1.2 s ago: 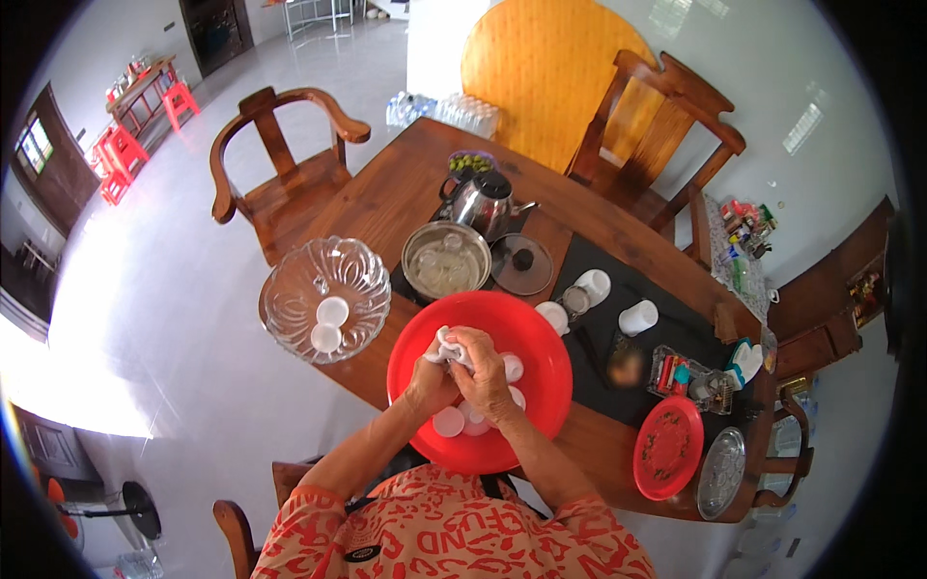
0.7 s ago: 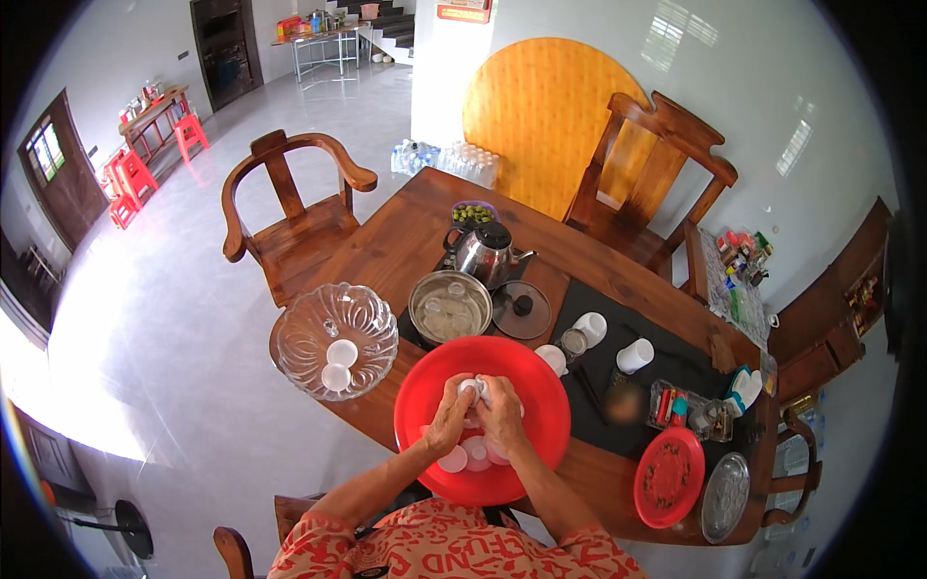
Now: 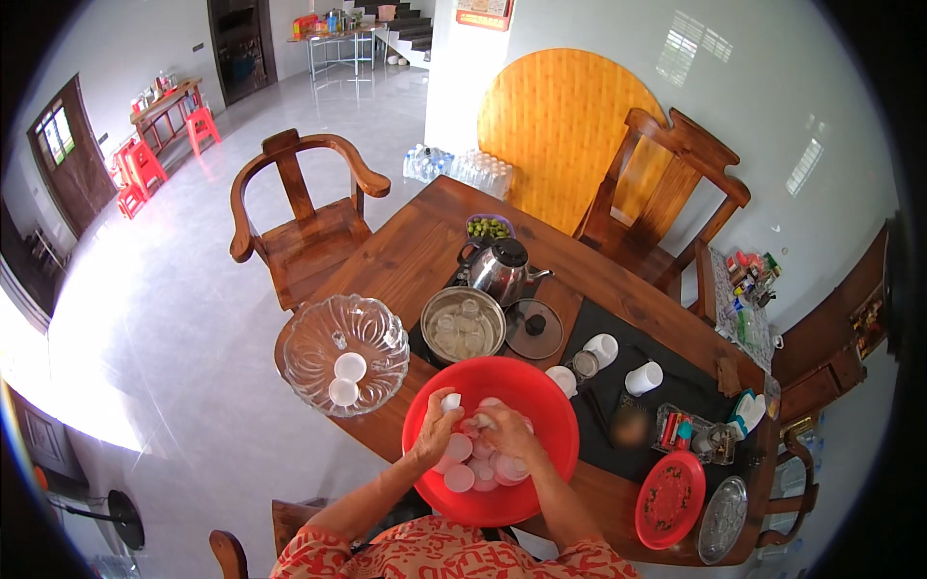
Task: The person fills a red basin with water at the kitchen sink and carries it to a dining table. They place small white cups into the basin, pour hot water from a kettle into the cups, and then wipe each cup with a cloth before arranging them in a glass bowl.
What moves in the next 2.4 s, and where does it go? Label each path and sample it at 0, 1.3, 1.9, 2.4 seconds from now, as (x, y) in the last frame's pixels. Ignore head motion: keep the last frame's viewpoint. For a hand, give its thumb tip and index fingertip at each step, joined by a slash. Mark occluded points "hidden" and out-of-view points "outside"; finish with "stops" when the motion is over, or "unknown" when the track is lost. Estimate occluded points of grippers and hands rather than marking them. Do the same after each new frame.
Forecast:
small white cup: (450, 402) (484, 404) (345, 350) (324, 359)
white wiping cloth: (484, 421) (506, 416) (478, 427) (504, 413)
left hand: (459, 411)/(454, 391) (492, 415)/(484, 390) (346, 353)/(344, 338) (324, 368)/(317, 351)
right hand: (481, 433)/(473, 414) (499, 421)/(497, 400) (491, 434)/(481, 416) (511, 422)/(505, 403)

